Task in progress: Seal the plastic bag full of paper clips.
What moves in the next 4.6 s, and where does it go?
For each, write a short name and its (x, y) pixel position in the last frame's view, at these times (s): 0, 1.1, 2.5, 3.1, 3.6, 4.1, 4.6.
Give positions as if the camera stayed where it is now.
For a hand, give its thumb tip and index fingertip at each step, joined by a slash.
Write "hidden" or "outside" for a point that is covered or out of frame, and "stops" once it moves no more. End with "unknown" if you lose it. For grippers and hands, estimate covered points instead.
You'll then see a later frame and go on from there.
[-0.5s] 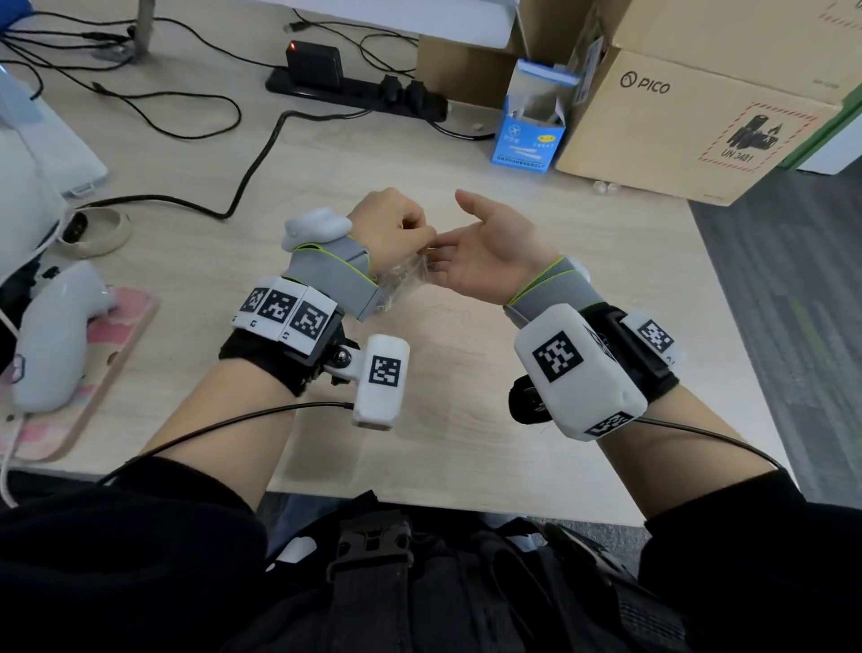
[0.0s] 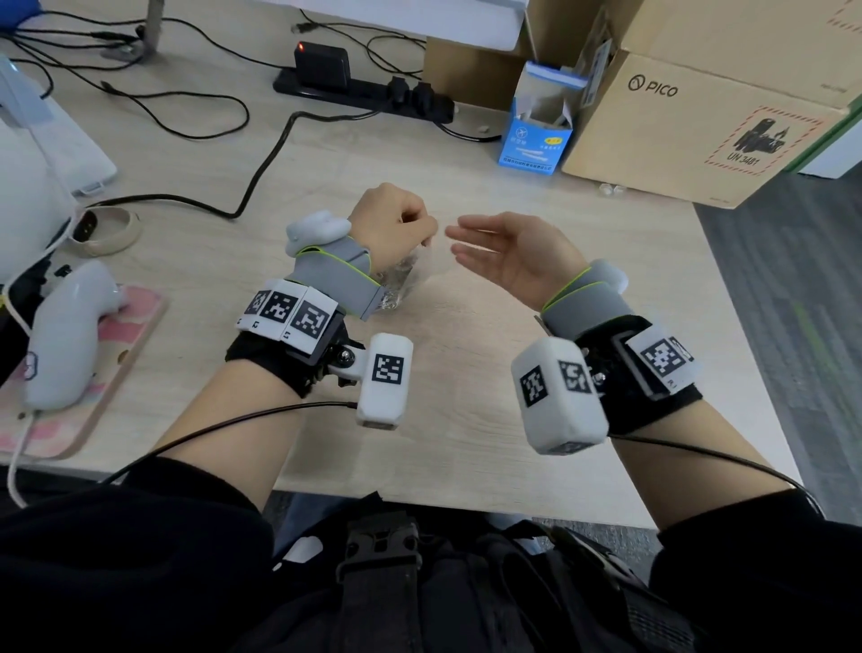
clear plastic bag of paper clips: (399, 279) (478, 247) (481, 248) (478, 257) (480, 259) (480, 270) (474, 308)
left hand: (430, 226)/(427, 246) (488, 197)/(478, 197) (473, 194)/(468, 192) (489, 207)/(482, 206) (503, 212)/(489, 210) (498, 234)/(459, 230) (462, 293)/(463, 260)
right hand: (483, 226)/(459, 226) (533, 203)/(530, 196) (522, 209)/(530, 207) (504, 214)/(512, 212) (516, 218)/(530, 223) (518, 228)/(530, 246) (477, 260)/(495, 273)

